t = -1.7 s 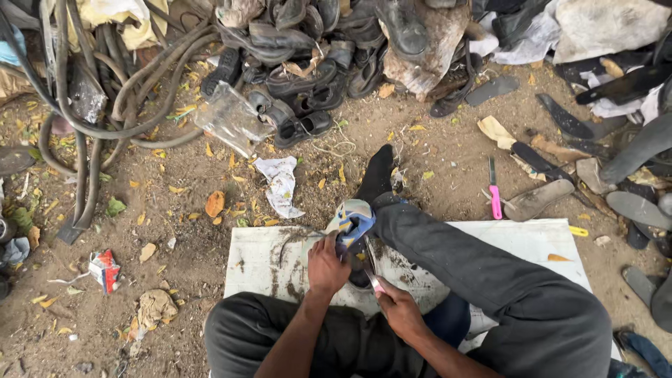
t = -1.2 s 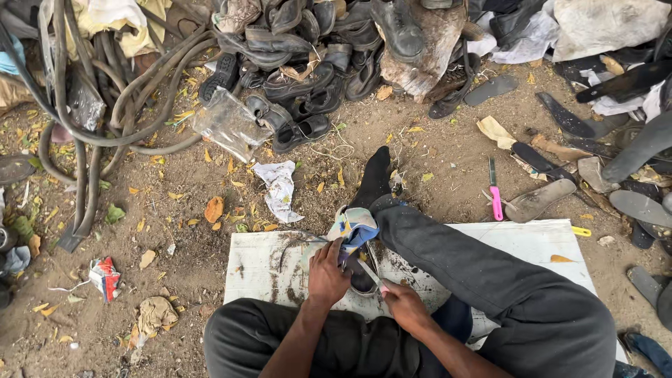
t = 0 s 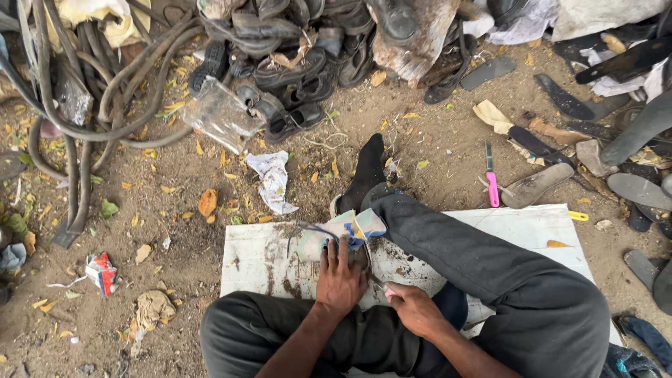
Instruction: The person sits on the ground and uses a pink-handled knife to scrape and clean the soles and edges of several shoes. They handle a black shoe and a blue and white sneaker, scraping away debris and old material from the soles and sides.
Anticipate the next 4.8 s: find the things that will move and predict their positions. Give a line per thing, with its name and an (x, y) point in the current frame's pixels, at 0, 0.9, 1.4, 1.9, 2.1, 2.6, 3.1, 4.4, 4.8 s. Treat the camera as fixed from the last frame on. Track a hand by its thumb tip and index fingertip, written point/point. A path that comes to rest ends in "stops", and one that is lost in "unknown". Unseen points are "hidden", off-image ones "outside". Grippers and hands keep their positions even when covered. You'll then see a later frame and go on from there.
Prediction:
pink-handled knife: (384, 289) (373, 288) (382, 289) (378, 284) (359, 295) (355, 290) (359, 277) (346, 257) (343, 259)
blue and white sneaker upper: (341, 233) (308, 184) hidden hidden hidden hidden hidden hidden hidden
white-edged sneaker sole: (355, 257) (351, 265) (346, 240) (161, 231) hidden hidden hidden hidden hidden
black strap shoe (upper): (295, 122) (295, 122) (295, 122) (295, 122) (295, 122) (287, 119) (317, 225) stops
left hand: (362, 274)/(358, 254) (372, 195)/(368, 185) (349, 242)/(325, 240) (181, 262)/(179, 239) (181, 199)/(184, 178) (289, 141)/(286, 135) (314, 247)/(313, 228) (317, 242)/(310, 233) (320, 244)/(307, 234)
right hand: (390, 297)/(385, 285) (381, 296)/(380, 292) (386, 295)/(382, 289) (385, 297)/(382, 285) (366, 298)/(360, 285) (369, 286)/(366, 279) (365, 287)/(364, 275) (352, 267)/(349, 248) (345, 267)/(347, 251)

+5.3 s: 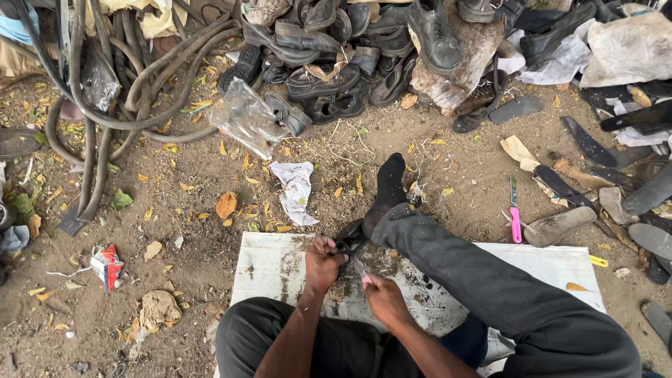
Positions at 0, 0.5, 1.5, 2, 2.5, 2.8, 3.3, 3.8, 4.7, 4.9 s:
pink-handled knife: (364, 275) (357, 269) (353, 312) (376, 286) (370, 277) (377, 304) (371, 298) (372, 292) (395, 294) (394, 274)
black strap shoe (upper): (350, 238) (350, 240) (346, 250) (359, 241) (357, 252) (356, 256) (367, 258) (370, 255) (360, 262) (353, 259)
left hand: (347, 261)/(335, 250) (346, 261)/(332, 252) (343, 261)/(329, 254) (365, 261)/(361, 253) (361, 271)/(359, 268) (365, 269)/(360, 270) (375, 272)/(373, 274) (371, 265)/(366, 263) (387, 278)/(386, 275) (386, 262)/(379, 261)
right hand: (366, 287)/(361, 283) (363, 289)/(359, 286) (355, 320)/(353, 320) (374, 296)/(370, 290) (371, 283)/(367, 282) (374, 303)/(374, 301) (377, 307)/(378, 309) (370, 307)/(369, 302) (393, 296)/(391, 291) (392, 284)/(390, 287)

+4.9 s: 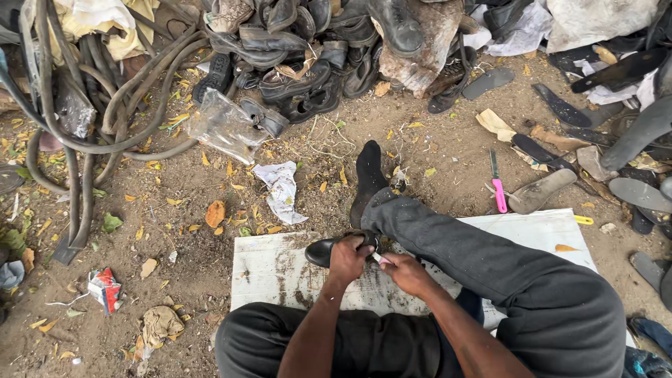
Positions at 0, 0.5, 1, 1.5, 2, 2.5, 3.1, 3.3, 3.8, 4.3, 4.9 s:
pink-handled knife: (381, 259) (371, 259) (359, 266) (362, 291) (367, 270) (364, 292) (369, 285) (370, 310) (365, 310) (369, 299) hidden
black strap shoe (upper): (338, 251) (336, 252) (344, 246) (341, 244) (347, 240) (350, 241) (358, 250) (357, 252) (357, 252) (352, 253) (332, 250)
left hand: (370, 249)/(363, 249) (358, 240)/(356, 238) (341, 234)/(339, 232) (330, 231)/(330, 230) (346, 263)/(341, 257) (352, 260)/(345, 256) (366, 267)/(364, 267) (364, 264)/(362, 264) (362, 264)/(360, 259) (357, 257)/(351, 259) (346, 266)/(339, 266)
right hand: (380, 269)/(379, 272) (372, 271)/(372, 272) (359, 278)/(359, 270) (362, 291)/(361, 284) (367, 278)/(367, 279) (363, 286)/(362, 290) (368, 292)/(365, 299) (366, 304)/(369, 308) (364, 313)/(363, 319) (367, 313)/(364, 312) (366, 277)/(359, 259)

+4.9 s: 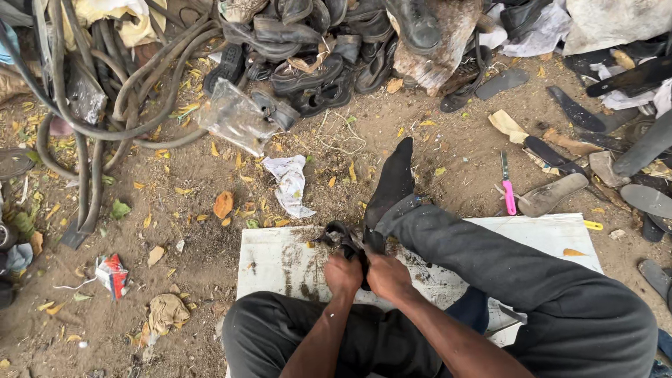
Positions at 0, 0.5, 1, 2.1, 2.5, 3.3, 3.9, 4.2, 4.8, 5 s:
pink-handled knife: hidden hidden (379, 290) (407, 349) (409, 292) (379, 271) (398, 269) (394, 270) (371, 284) (367, 283)
black strap shoe (upper): (342, 244) (342, 258) (339, 261) (298, 291) (364, 250) (667, 120) hidden hidden hidden hidden
black shoe sole: (375, 244) (377, 256) (377, 256) (377, 256) (377, 256) (377, 256) (366, 256) (362, 245) (22, 199) hidden
left hand: (356, 260)/(348, 260) (348, 271)/(341, 273) (345, 278)/(339, 277) (298, 292)/(298, 285) (370, 262)/(353, 252) (519, 250)/(496, 178) (357, 261)/(362, 269) (309, 252)/(309, 243) (147, 229)/(150, 228) (260, 137)/(256, 143)
right hand: (376, 272)/(369, 254) (378, 283)/(368, 269) (389, 301)/(378, 281) (409, 343)/(397, 339) (408, 289)/(401, 273) (391, 294)/(389, 286) (405, 286)/(400, 267) (399, 288)/(397, 269) (381, 296)/(377, 278) (378, 284)/(375, 268)

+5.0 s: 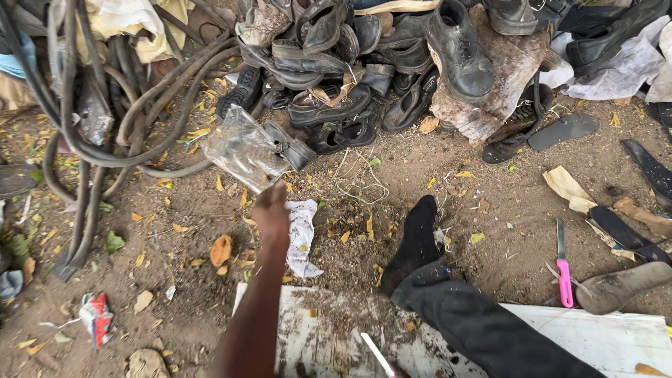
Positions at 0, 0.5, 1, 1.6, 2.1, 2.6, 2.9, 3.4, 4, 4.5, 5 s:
pink-handled knife: (382, 360) (393, 364) outside (399, 352) (394, 350) (390, 341) (385, 350) (380, 372) outside outside outside
dusty grey-black shoe: (288, 145) (331, 209) (362, 329) (375, 346) (374, 341) (375, 329) (376, 330) (374, 337) (373, 340) (400, 356) (397, 351)
left hand: (275, 185)/(270, 189) (328, 241)/(311, 225) (360, 331)/(352, 319) (371, 344)/(366, 331) (378, 345)/(372, 338) (377, 331)/(371, 322) (377, 331)/(372, 323) (372, 333)/(373, 323) (366, 341)/(364, 338) (414, 352)/(406, 356) (412, 350)/(407, 356)
right hand: (396, 365)/(394, 341) (406, 359)/(406, 336) outside/(403, 374) (402, 373)/(399, 337) outside/(401, 341) (397, 366)/(394, 343) (384, 370)/(381, 355) (377, 374)/(376, 360) outside/(373, 371) (418, 373)/(416, 353) outside

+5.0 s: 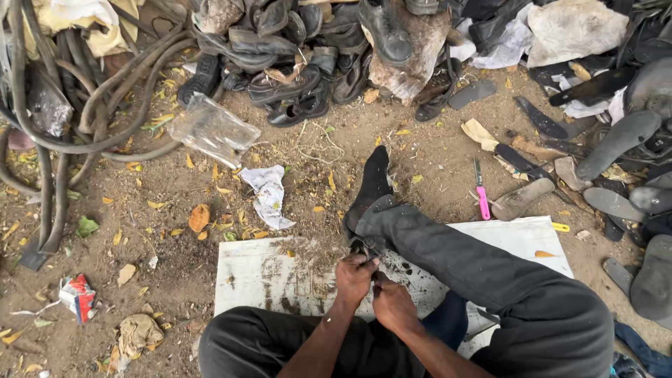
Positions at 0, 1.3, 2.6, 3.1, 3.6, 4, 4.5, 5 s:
pink-handled knife: (376, 286) (379, 284) (360, 258) (360, 277) (366, 300) (364, 311) (371, 278) (367, 283)
dusty grey-black shoe: (362, 250) (370, 240) (347, 245) (346, 255) (340, 264) (339, 263) (345, 244) (344, 248)
left hand: (375, 259)/(372, 266) (366, 238)/(360, 240) (357, 247)/(352, 246) (351, 248)/(346, 255) (342, 247)/(342, 249) (336, 245)/(332, 249) (350, 242)/(338, 241) (358, 267)/(343, 255)
right hand: (382, 296)/(380, 289) (372, 284)/(368, 294) (361, 262)/(358, 269) (363, 290)/(363, 292) (356, 295)/(359, 296) (360, 316)/(363, 326) (370, 279)/(373, 290) (365, 292)/(368, 303)

